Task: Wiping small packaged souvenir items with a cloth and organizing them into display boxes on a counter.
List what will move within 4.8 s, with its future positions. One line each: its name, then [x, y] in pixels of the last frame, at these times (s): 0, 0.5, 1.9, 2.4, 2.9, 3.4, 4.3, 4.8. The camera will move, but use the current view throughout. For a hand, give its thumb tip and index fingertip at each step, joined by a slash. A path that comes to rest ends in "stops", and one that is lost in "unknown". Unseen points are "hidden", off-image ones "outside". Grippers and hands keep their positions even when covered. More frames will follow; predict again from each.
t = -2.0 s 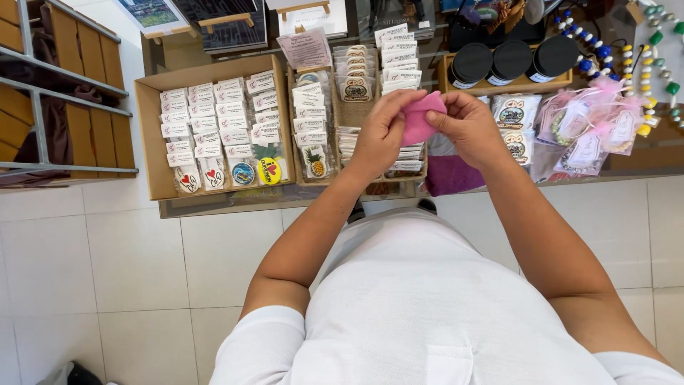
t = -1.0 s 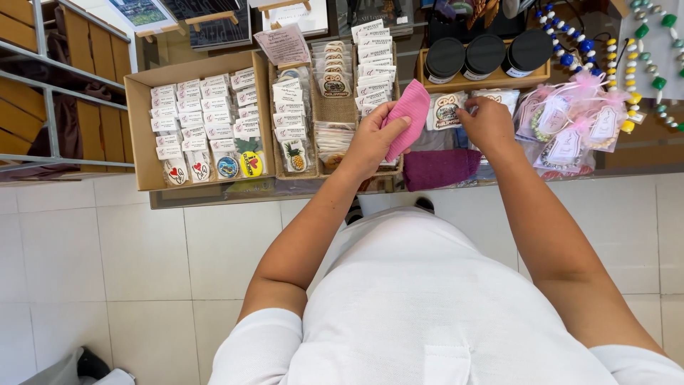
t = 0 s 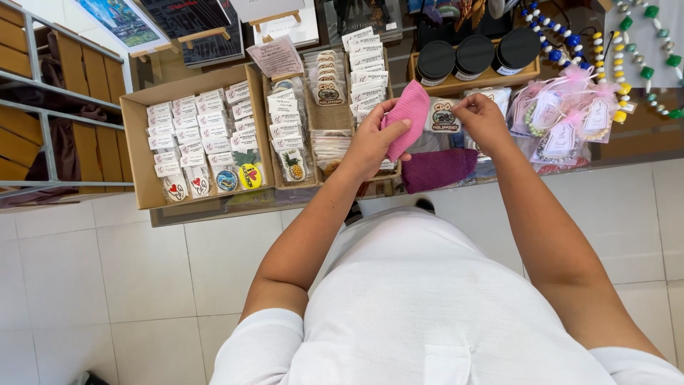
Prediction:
pink cloth: [406, 118] [424, 97] [388, 101] [341, 124] [286, 134] [253, 101] [257, 106] [257, 109]
packaged Philippines souvenir magnet: [444, 115] [439, 114] [418, 118] [355, 146] [310, 118] [320, 101] [321, 96] [328, 92]
left hand: [407, 120]/[405, 103] [416, 117]/[419, 91] [375, 117]/[395, 95] [334, 132]/[346, 112] [280, 133]/[290, 113] [245, 107]/[247, 84] [249, 112]/[252, 91] [248, 114]/[251, 93]
right hand: [454, 108]/[459, 109] [454, 110]/[445, 102] [430, 112]/[422, 107] [369, 137]/[365, 132] [328, 119]/[329, 112] [337, 101]/[340, 91] [343, 88]/[342, 82] [346, 81]/[348, 79]

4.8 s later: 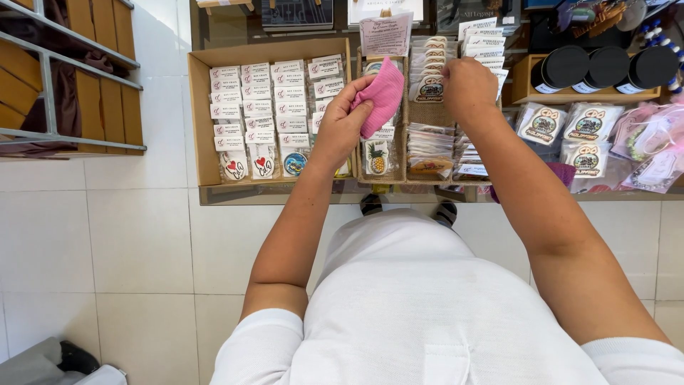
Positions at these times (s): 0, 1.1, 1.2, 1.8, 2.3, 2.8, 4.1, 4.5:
pink cloth: [381, 96] [475, 135] [479, 138] [486, 147] [490, 141] [529, 141] [496, 123] [460, 108]
packaged Philippines souvenir magnet: [542, 125] [519, 123] [516, 124] [517, 126] [538, 136] [543, 136] [515, 130] [494, 133]
left hand: [371, 101]/[377, 78] [471, 136]/[475, 125] [474, 138]/[479, 129] [485, 153]/[482, 132] [491, 150]/[481, 124] [521, 168]/[538, 147] [481, 147]/[505, 134] [453, 115]/[459, 94]
right hand: [446, 80]/[448, 79] [513, 138]/[532, 109] [507, 142]/[527, 111] [508, 130]/[517, 124] [539, 132]/[531, 127] [536, 141]/[525, 136] [513, 131]/[511, 122] [502, 129]/[494, 120]

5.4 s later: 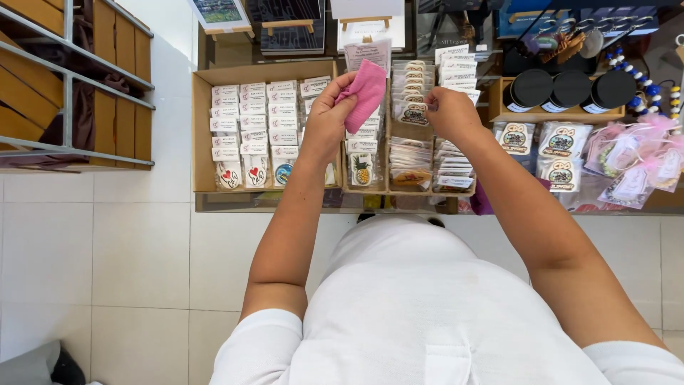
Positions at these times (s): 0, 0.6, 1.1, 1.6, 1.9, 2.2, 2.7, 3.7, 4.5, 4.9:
pink cloth: [364, 94] [369, 96] [378, 99] [455, 129] [480, 129] [488, 136] [485, 140] [485, 135] [519, 130] [547, 128]
packaged Philippines souvenir magnet: [514, 138] [514, 138] [514, 138] [514, 138] [514, 138] [521, 140] [517, 144] [546, 142] [580, 135] [594, 121]
left hand: [355, 95]/[358, 73] [361, 97]/[367, 76] [369, 100]/[376, 79] [454, 134]/[447, 110] [481, 131]/[474, 110] [490, 140]/[482, 120] [488, 141]/[475, 123] [487, 138]/[473, 115] [502, 147]/[521, 132] [526, 155]/[550, 141]
right hand: [426, 114]/[430, 106] [432, 112]/[436, 105] [442, 100]/[438, 95] [540, 122]/[542, 113] [520, 142]/[530, 134] [500, 147]/[515, 134] [503, 136]/[504, 136] [526, 133]/[524, 132] [534, 134]/[521, 129] [565, 118]/[539, 117]

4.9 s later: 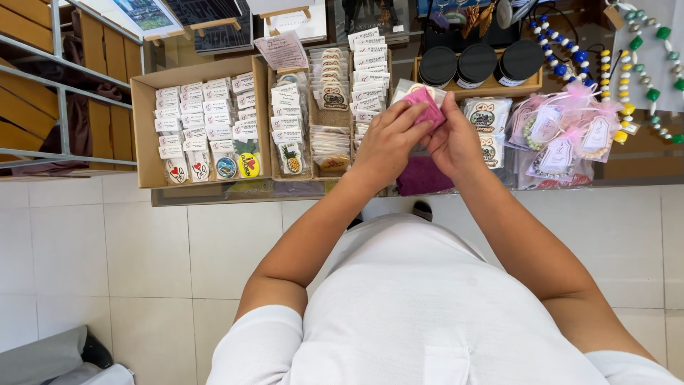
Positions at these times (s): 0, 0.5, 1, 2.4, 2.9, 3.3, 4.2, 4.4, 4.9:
pink cloth: [425, 108] [375, 110] [390, 105] [248, 93] [247, 93] [254, 98] [263, 99] [269, 98] [306, 100]
packaged Philippines souvenir magnet: [419, 101] [412, 106] [395, 91] [308, 107] [318, 102] [322, 101] [302, 97] stops
packaged Philippines souvenir magnet: hidden hidden hidden hidden hidden [341, 132] [330, 126] [330, 115] [352, 105]
left hand: [410, 138]/[429, 121] [369, 109]/[372, 91] [377, 132]/[395, 113] [241, 99]/[242, 77] [242, 100]/[244, 77] [247, 103]/[252, 83] [256, 106]/[261, 85] [261, 104]/[265, 83] [302, 106]/[306, 87]
right hand: [453, 95]/[430, 96] [429, 99]/[424, 90] [422, 92]/[402, 87] [331, 111]/[335, 99] [340, 106]/[345, 97] [347, 97]/[351, 93] [335, 125]/[338, 121] [335, 112]/[340, 107] [365, 94]/[354, 90]

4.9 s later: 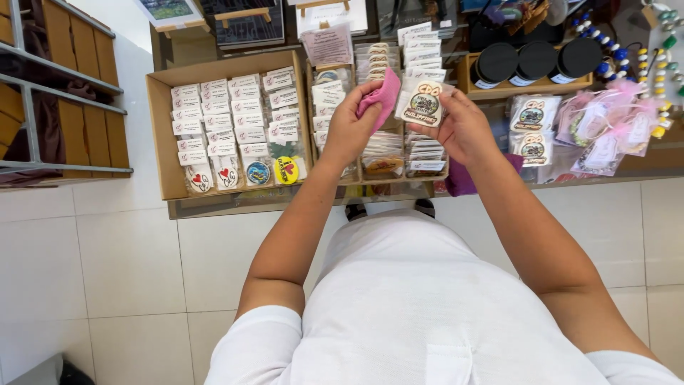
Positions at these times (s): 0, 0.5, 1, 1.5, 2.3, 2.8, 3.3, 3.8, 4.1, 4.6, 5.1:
pink cloth: [383, 98] [454, 96] [482, 101] [505, 123] [460, 137] [443, 120] [345, 108] [329, 100] [336, 103] [340, 106] [339, 96]
packaged Philippines souvenir magnet: [422, 104] [467, 102] [498, 102] [502, 113] [481, 126] [441, 114] [390, 107] [376, 103] [378, 103] stops
left hand: [380, 105]/[382, 85] [437, 123]/[459, 101] [467, 123]/[489, 109] [497, 134]/[512, 105] [456, 142]/[460, 118] [431, 152]/[453, 127] [330, 123]/[341, 99] [314, 116]/[328, 92] [320, 117]/[335, 95] [324, 118]/[340, 98] [337, 99]/[333, 73]
right hand: [446, 92]/[431, 88] [493, 93]/[473, 90] [522, 92]/[507, 86] [516, 114]/[512, 89] [490, 126]/[488, 116] [447, 120]/[447, 109] [401, 109]/[406, 99] [390, 105]/[390, 97] [393, 106]/[393, 98] [392, 96]/[389, 87] [399, 101]/[398, 88]

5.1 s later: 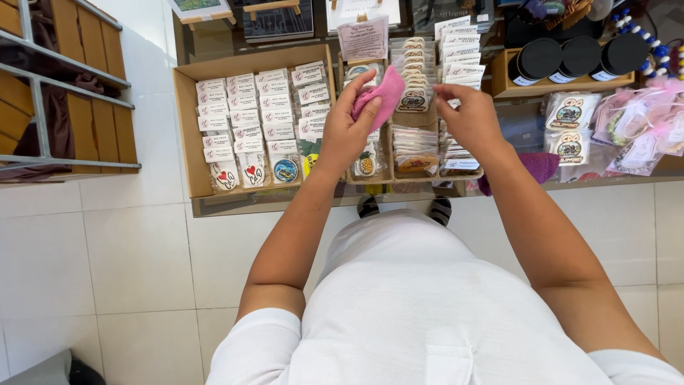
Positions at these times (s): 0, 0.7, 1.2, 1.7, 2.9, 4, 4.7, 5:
pink cloth: [381, 97] [474, 123] [535, 134] [519, 128] [547, 115] [484, 85] [378, 98] [339, 81]
packaged Philippines souvenir magnet: [568, 148] [568, 148] [568, 148] [543, 150] [556, 126] [481, 110] [438, 83] [416, 96]
left hand: [379, 100]/[375, 74] [458, 120]/[475, 104] [541, 117]/[547, 118] [528, 121]/[521, 111] [539, 132]/[547, 106] [461, 110]/[484, 89] [369, 105]/[374, 84] [333, 88]/[333, 64]
right hand: [435, 102]/[434, 89] [485, 112]/[487, 106] [561, 112]/[561, 106] [543, 165]/[545, 133] [571, 116]/[556, 113] [489, 112]/[480, 98] [454, 90]/[456, 79] [429, 102]/[436, 91]

